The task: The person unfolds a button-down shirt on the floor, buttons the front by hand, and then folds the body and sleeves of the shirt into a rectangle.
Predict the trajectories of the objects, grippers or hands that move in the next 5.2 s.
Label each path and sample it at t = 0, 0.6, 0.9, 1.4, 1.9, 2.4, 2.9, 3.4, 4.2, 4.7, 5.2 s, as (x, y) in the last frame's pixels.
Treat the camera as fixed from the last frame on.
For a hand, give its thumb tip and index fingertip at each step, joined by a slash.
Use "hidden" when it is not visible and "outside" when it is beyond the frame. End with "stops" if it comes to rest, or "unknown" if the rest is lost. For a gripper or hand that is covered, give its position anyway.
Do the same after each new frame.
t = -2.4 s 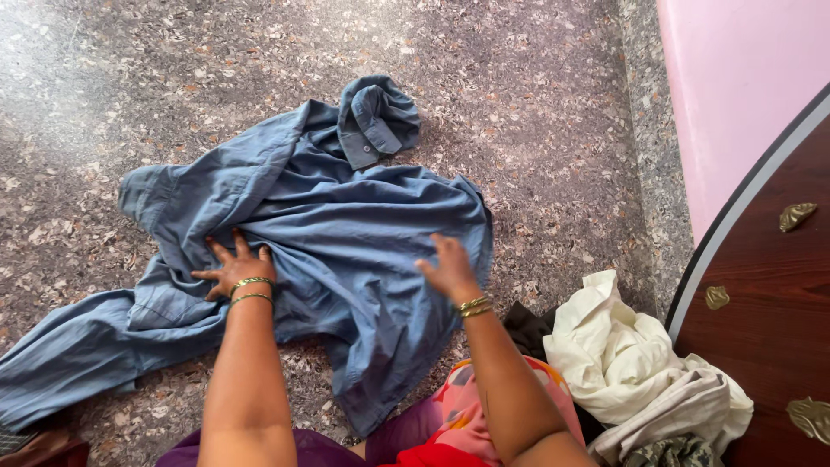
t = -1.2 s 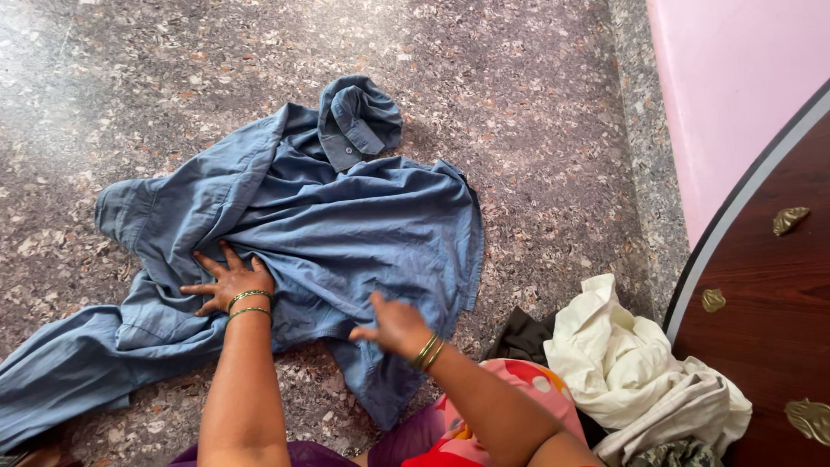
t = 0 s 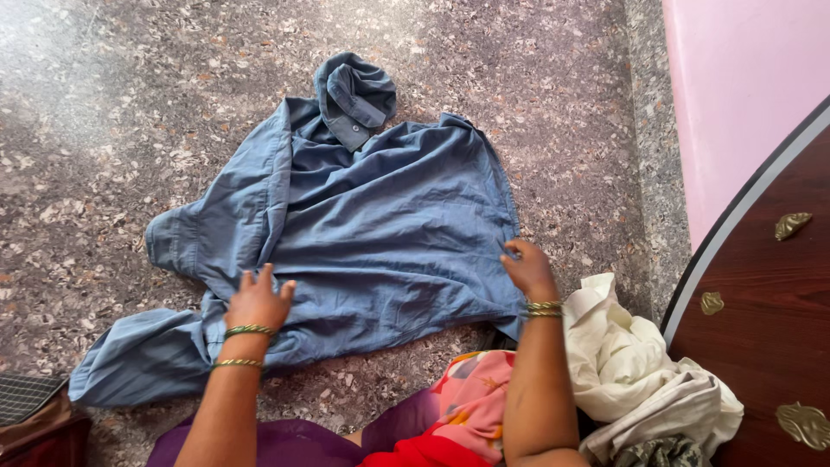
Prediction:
blue button-down shirt: (340, 236) (329, 252) (344, 265) (336, 268) (334, 269) (315, 277) (322, 267) (317, 267) (368, 227) (371, 241) (369, 206)
left hand: (294, 284)/(266, 263) (178, 319)/(164, 325) (171, 293)/(129, 294) (260, 248)/(232, 228) (154, 256)/(129, 255) (122, 227)/(91, 209) (310, 237)/(291, 214) (446, 203)/(434, 144) (533, 130)/(546, 85) (327, 276)/(312, 248) (322, 179)/(314, 161)
right hand: (501, 260)/(507, 247) (490, 267)/(490, 248) (529, 272)/(536, 271) (445, 253)/(457, 232) (459, 258)/(482, 231) (462, 260)/(491, 234) (468, 256)/(495, 236) (481, 242)/(494, 230) (474, 249)/(481, 234) (448, 255)/(459, 238) (435, 253)/(444, 222)

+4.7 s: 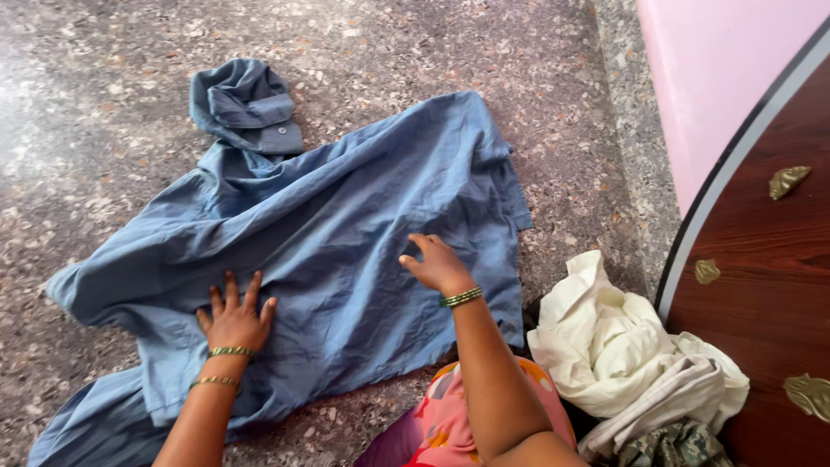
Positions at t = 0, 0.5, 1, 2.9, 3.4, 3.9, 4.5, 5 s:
blue button-down shirt: (318, 257) (311, 216) (300, 227) (467, 46) (305, 238) (322, 250) (322, 236) (254, 243)
left hand: (276, 301)/(255, 273) (251, 195)/(239, 175) (175, 379)/(112, 367) unknown
right hand: (403, 260)/(414, 236) (393, 255)/(398, 219) (460, 259)/(501, 234) (707, 40)/outside (500, 274)/(515, 247) (511, 304)/(517, 285) (501, 287)/(518, 252) (407, 280)/(407, 249)

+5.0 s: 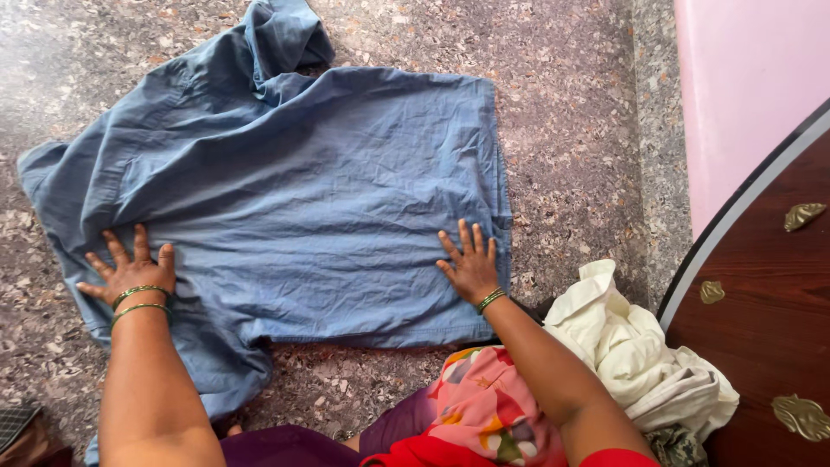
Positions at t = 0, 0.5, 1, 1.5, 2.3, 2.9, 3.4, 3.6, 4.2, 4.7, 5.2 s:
left hand: (172, 245)/(141, 225) (264, 258)/(236, 224) (338, 317)/(330, 284) (166, 450)/(136, 428) (359, 380)/(358, 331) (250, 295)/(227, 261) (216, 293)/(212, 291) (220, 292)/(214, 290) (222, 282)/(209, 293) (225, 283)/(210, 293) (327, 323)/(308, 296)
right hand: (441, 264)/(444, 234) (503, 253)/(511, 227) (509, 263)/(523, 238) (392, 313)/(397, 282) (406, 278)/(410, 262) (388, 250)/(390, 227) (440, 265)/(451, 265) (410, 239)/(427, 229) (483, 226)/(486, 210) (504, 238)/(531, 222) (412, 253)/(422, 228)

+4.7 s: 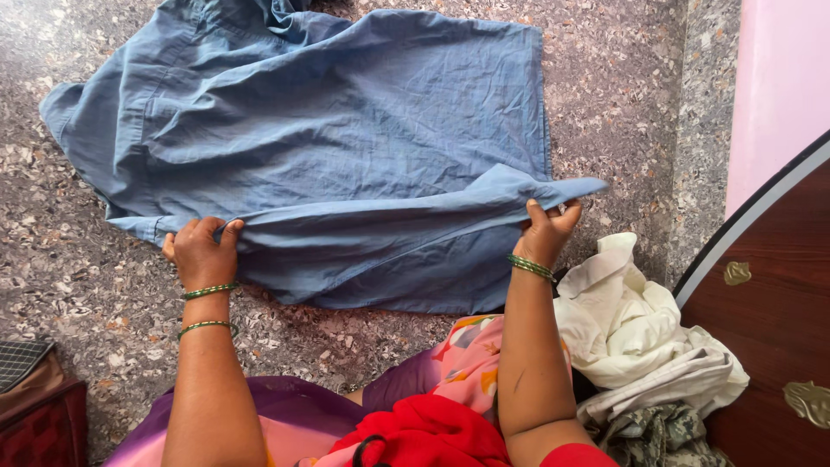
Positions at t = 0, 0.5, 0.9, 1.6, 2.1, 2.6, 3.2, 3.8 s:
left hand: (241, 221)/(226, 230) (340, 272)/(323, 244) (301, 289)/(297, 286) (324, 253)/(310, 222) (320, 249)/(305, 214) (344, 255)/(339, 226) (276, 232)/(255, 200) (266, 274)/(203, 262)
right hand: (527, 205)/(558, 191) (431, 211)/(443, 186) (431, 214)/(441, 186) (506, 220)/(526, 201) (476, 200)/(492, 186) (408, 227)/(413, 200) (456, 214)/(470, 184) (426, 322)/(435, 288)

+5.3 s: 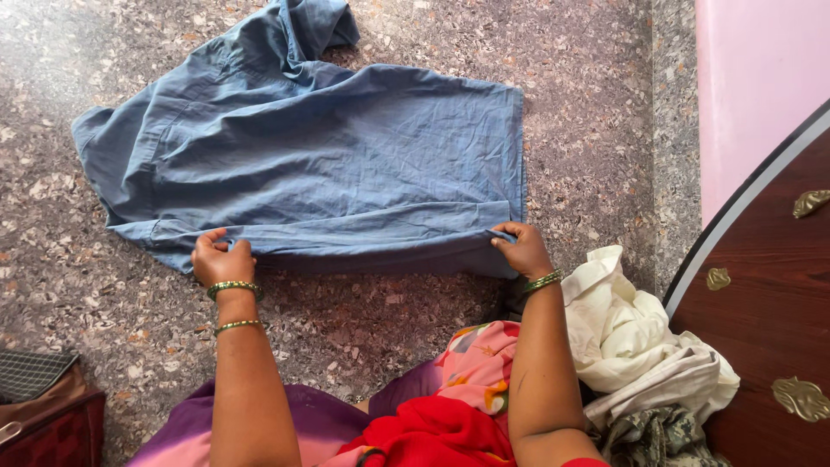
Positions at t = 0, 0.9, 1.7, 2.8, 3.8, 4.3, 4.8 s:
blue button-down shirt: (322, 169) (308, 164) (310, 163) (311, 154) (317, 202) stops
left hand: (243, 244)/(226, 233) (250, 181)/(238, 183) (294, 214)/(278, 190) (276, 208)/(260, 184) (291, 262)/(270, 237) stops
right hand: (492, 244)/(491, 236) (491, 214)/(503, 201) (479, 208)/(499, 192) (475, 203)/(492, 184) (393, 215)/(401, 189) (454, 198)/(464, 175) (464, 200)/(477, 177)

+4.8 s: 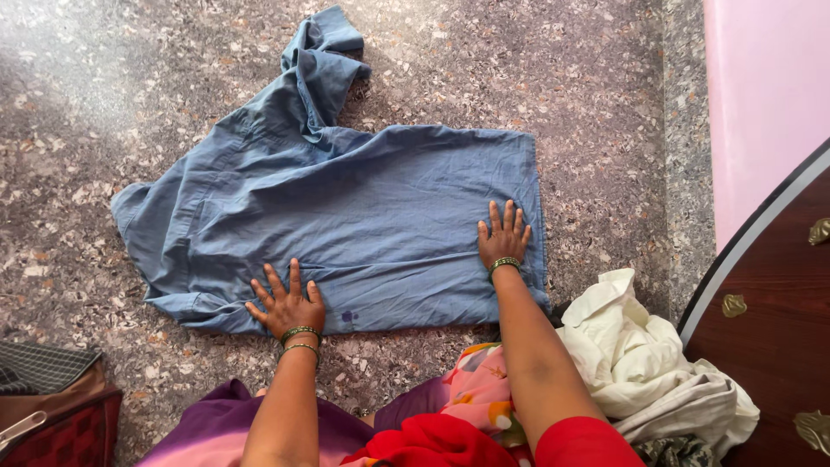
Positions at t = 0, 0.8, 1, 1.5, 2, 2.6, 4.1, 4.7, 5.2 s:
left hand: (310, 282)/(291, 259) (312, 284)/(296, 259) (310, 285)/(293, 260) (308, 283)/(290, 259) (307, 283)/(289, 259) (308, 280)/(290, 256) (361, 191)/(348, 165) (247, 271)/(228, 242) (282, 309)/(264, 277)
right hand: (480, 224)/(493, 202) (382, 207)/(388, 181) (389, 207)/(395, 180) (488, 215)/(503, 194) (392, 225)/(397, 199) (434, 256)/(442, 244) (420, 256)/(426, 245) (438, 247)/(447, 234) (440, 253)/(450, 228)

